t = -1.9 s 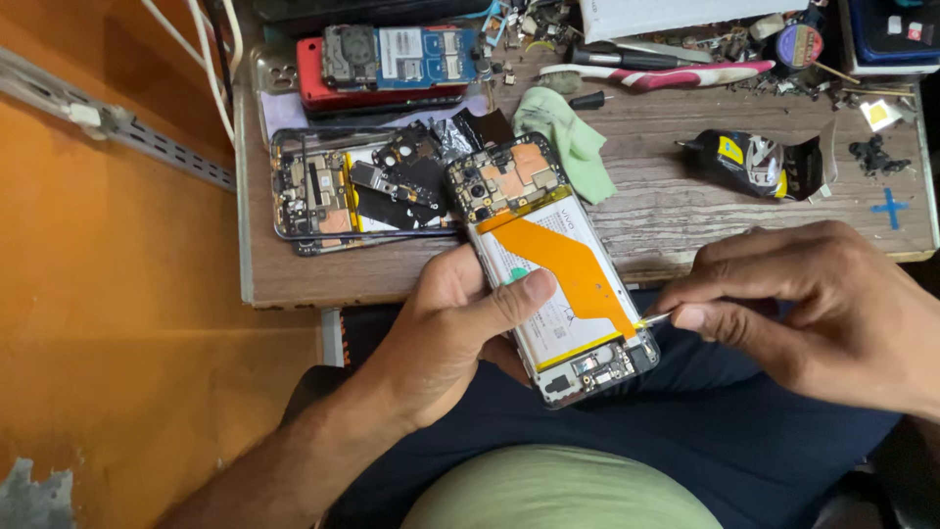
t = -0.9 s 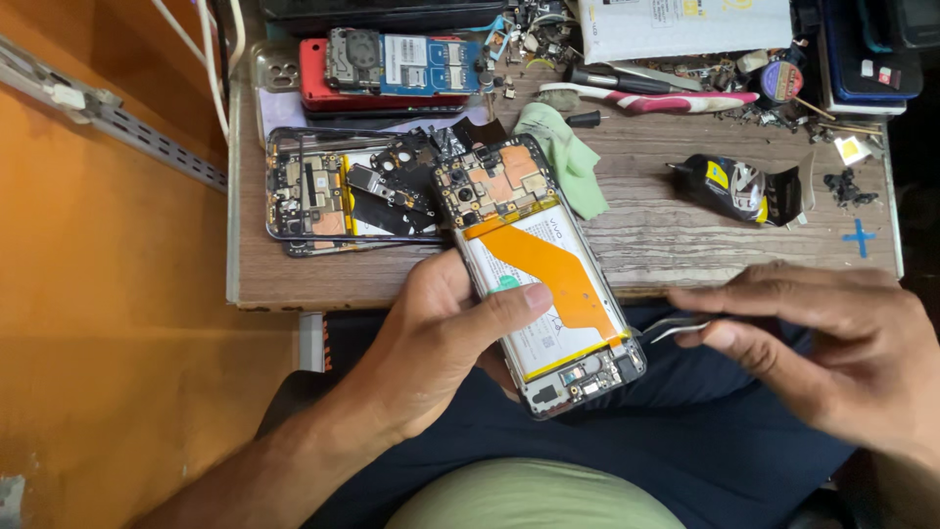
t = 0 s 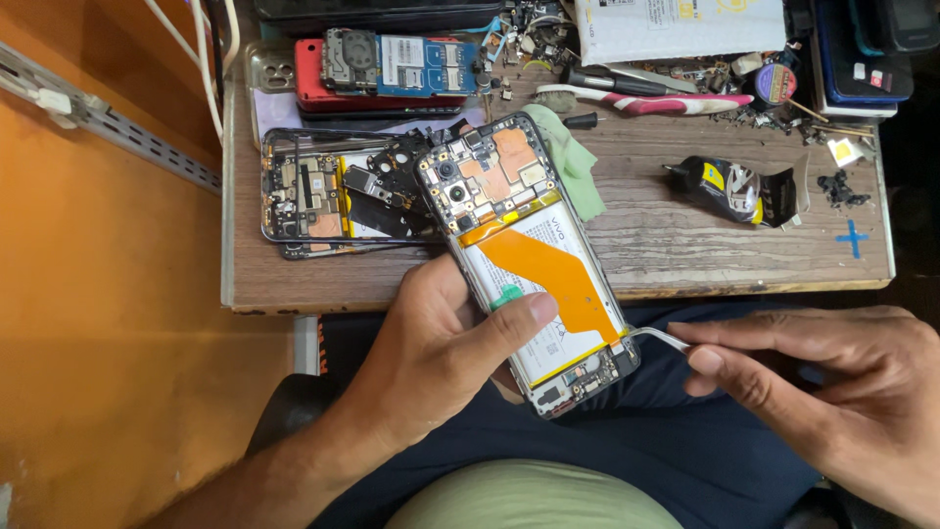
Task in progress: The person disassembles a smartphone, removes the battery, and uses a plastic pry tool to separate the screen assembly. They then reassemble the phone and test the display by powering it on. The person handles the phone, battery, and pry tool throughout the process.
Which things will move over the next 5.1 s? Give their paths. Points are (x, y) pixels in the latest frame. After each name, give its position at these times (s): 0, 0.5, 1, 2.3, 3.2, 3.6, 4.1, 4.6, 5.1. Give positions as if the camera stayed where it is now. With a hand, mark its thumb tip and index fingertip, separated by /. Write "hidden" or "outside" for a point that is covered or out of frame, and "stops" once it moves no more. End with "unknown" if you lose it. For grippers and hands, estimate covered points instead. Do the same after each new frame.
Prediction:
opened smartphone with orange flex cable: (529, 266) (533, 270) (534, 269) (558, 295) (532, 271) (529, 267) (525, 263) stops
curved metal tweezers: (676, 342) (676, 345) (673, 346) (676, 365) (746, 246) (748, 303) (728, 372) (709, 392) (672, 380)
right hand: (709, 365)/(698, 336) (708, 357)/(696, 339) (704, 368)/(688, 337) (700, 366)/(694, 339) (749, 255)/(736, 220) (718, 297)/(702, 251) (645, 360)/(653, 329) (634, 345)/(657, 324) (626, 359)/(661, 342)

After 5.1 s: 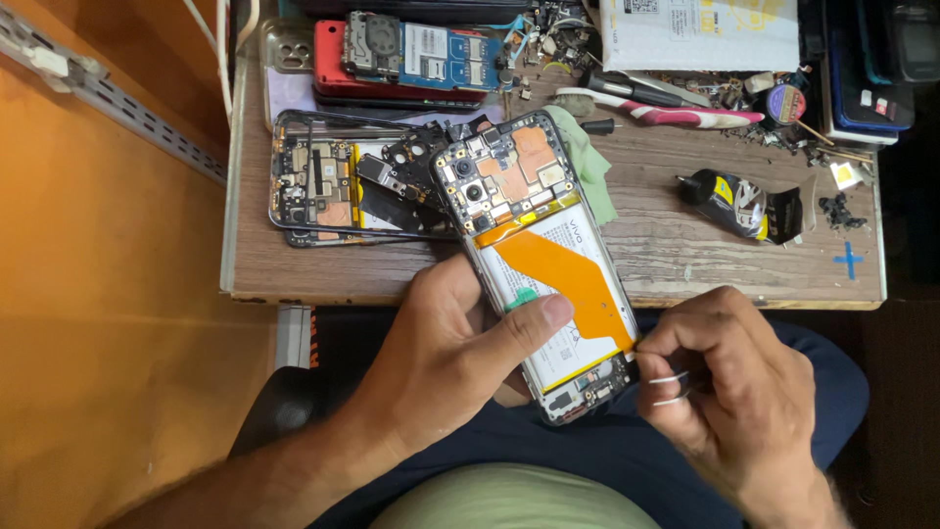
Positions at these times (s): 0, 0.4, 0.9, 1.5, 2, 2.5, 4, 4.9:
opened smartphone with orange flex cable: (536, 267) (541, 263) (541, 264) (539, 265) (545, 274) (557, 284) (548, 280) (538, 278)
curved metal tweezers: (679, 388) (719, 349) (673, 351) (672, 348) (666, 354) (669, 365) (646, 374) (615, 372)
right hand: (633, 365)/(668, 349) (696, 365)/(686, 304) (690, 380)/(690, 340) (694, 378)/(690, 341) (695, 384)/(686, 336) (683, 377)/(678, 349) (695, 407)/(675, 366) (700, 411)/(643, 366)

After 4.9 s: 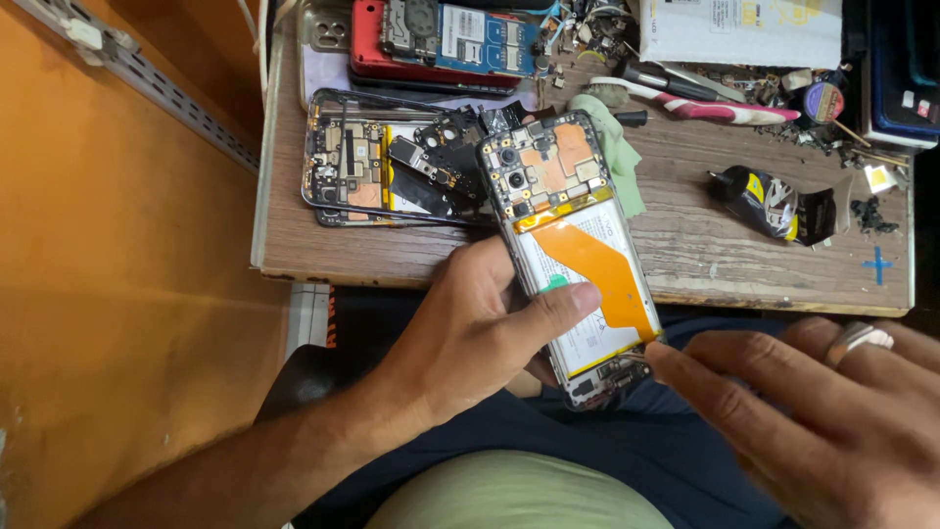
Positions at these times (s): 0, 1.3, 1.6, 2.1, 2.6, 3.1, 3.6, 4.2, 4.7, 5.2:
opened smartphone with orange flex cable: (570, 262) (608, 284) (601, 279) (588, 276) (589, 276) (583, 271) (579, 261) stops
curved metal tweezers: (639, 361) (703, 342) (693, 335) (686, 337) (688, 344) (704, 330) (731, 356) (698, 360) (680, 362) (675, 363)
left hand: (587, 295)/(597, 275) (585, 274)/(604, 266) (573, 262)/(598, 268) (571, 266)/(600, 263) (581, 281)/(606, 258) (590, 303)/(600, 267) (601, 311)/(603, 258) (598, 324)/(597, 272) unknown
right hand: (725, 405)/(670, 356) (725, 357)/(736, 337) (710, 357)/(726, 326) (703, 352)/(705, 322) (710, 351)/(715, 329) (735, 352)/(739, 327) (723, 363)/(740, 333) (739, 382)/(716, 336) (728, 395)/(690, 349) (733, 400)/(699, 350)

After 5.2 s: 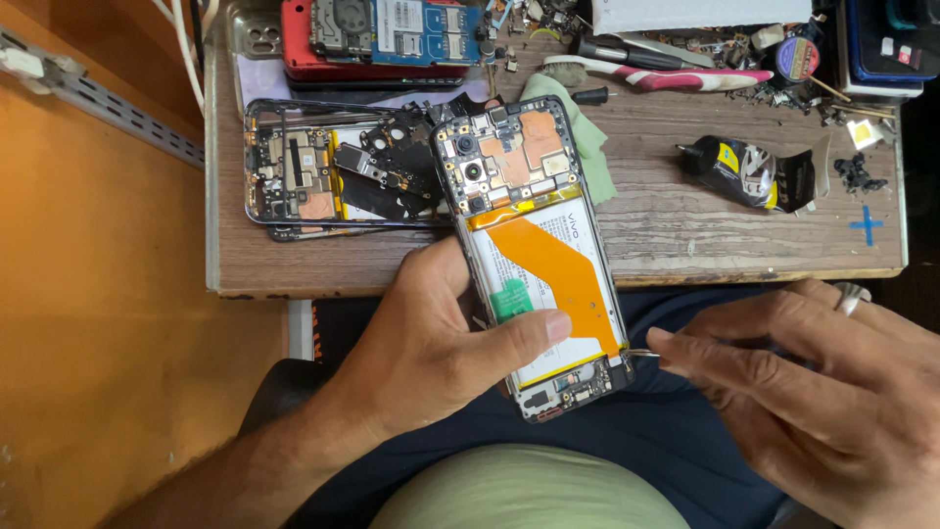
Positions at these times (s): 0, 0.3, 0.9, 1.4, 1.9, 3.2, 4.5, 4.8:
opened smartphone with orange flex cable: (533, 259) (529, 261) (531, 258) (533, 259) (535, 261) (595, 342) (580, 321) (560, 332)
curved metal tweezers: (648, 353) (642, 350) (760, 296) (654, 329) (656, 330) (678, 250) (691, 329) (671, 331)
left hand: (553, 325)/(553, 268) (550, 323)/(554, 266) (548, 324)/(556, 264) (559, 333)/(556, 278) (558, 338)/(553, 293) (595, 415)/(597, 363) (607, 399)/(591, 354) (565, 317)/(575, 282)
right hand: (711, 386)/(669, 338) (720, 396)/(662, 330) (765, 319)/(767, 282) (627, 370)/(615, 337) (627, 374)/(613, 330) (589, 297)/(608, 246) (628, 360)/(630, 344) (610, 367)/(622, 344)

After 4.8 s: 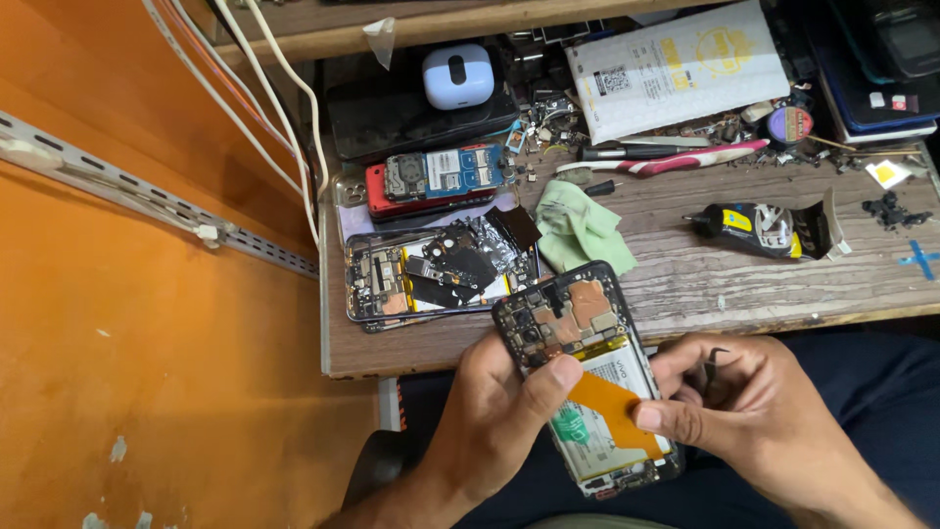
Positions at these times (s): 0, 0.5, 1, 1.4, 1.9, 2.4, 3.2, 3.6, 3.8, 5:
opened smartphone with orange flex cable: (589, 381) (598, 370) (608, 383) (605, 388) stops
curved metal tweezers: (708, 376) (716, 371) (696, 327) (700, 326) (698, 333) (701, 331) (703, 336) (699, 335) (695, 334) (702, 340)
left hand: (566, 362)/(583, 335) (600, 392)/(591, 339) (611, 403)/(620, 361) (605, 411)/(617, 374) (603, 412)/(613, 370) (602, 416)/(613, 364) (598, 416)/(606, 365) (599, 420)/(601, 383) stops
right hand: (654, 414)/(663, 392) (660, 407)/(665, 387) (652, 355)/(642, 333) (654, 352)/(648, 337) (658, 360)/(651, 342) (658, 366)/(662, 353) (664, 365)/(656, 346) (672, 364)/(654, 339) (677, 367)/(651, 340) (662, 366)/(653, 343)

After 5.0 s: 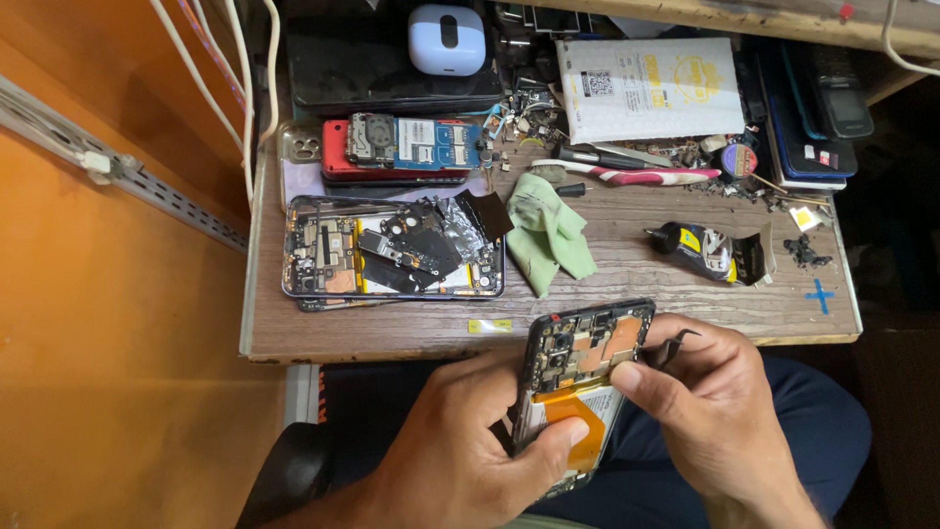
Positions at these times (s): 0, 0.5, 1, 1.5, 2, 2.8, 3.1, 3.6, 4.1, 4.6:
opened smartphone with orange flex cable: (576, 398) (576, 399) (574, 395) (524, 358) (516, 354) (525, 358) (527, 343) (513, 334) (523, 347) (564, 430)
curved metal tweezers: (667, 351) (662, 347) (673, 345) (635, 305) (655, 300) stops
black and yellow glue tube: (707, 251) (707, 251) (707, 251) (707, 251) (709, 248) outside hidden hidden hidden hidden
left hand: (567, 431)/(568, 395) (568, 429)/(576, 392) (572, 426)/(572, 394) (529, 372)/(533, 351) (516, 362)/(520, 320) (526, 371)/(527, 357) (534, 357)/(531, 341) (518, 349)/(528, 332) (530, 366)/(538, 343) (497, 499)/(564, 300)
right hand: (623, 374)/(614, 350) (626, 372)/(610, 349) (618, 360)/(616, 343) (652, 339)/(633, 294) (711, 272)/(731, 200) (766, 16)/outside (726, 217)/(733, 157) (562, 417)/(526, 415) (573, 409)/(554, 407) (605, 454)/(553, 468)

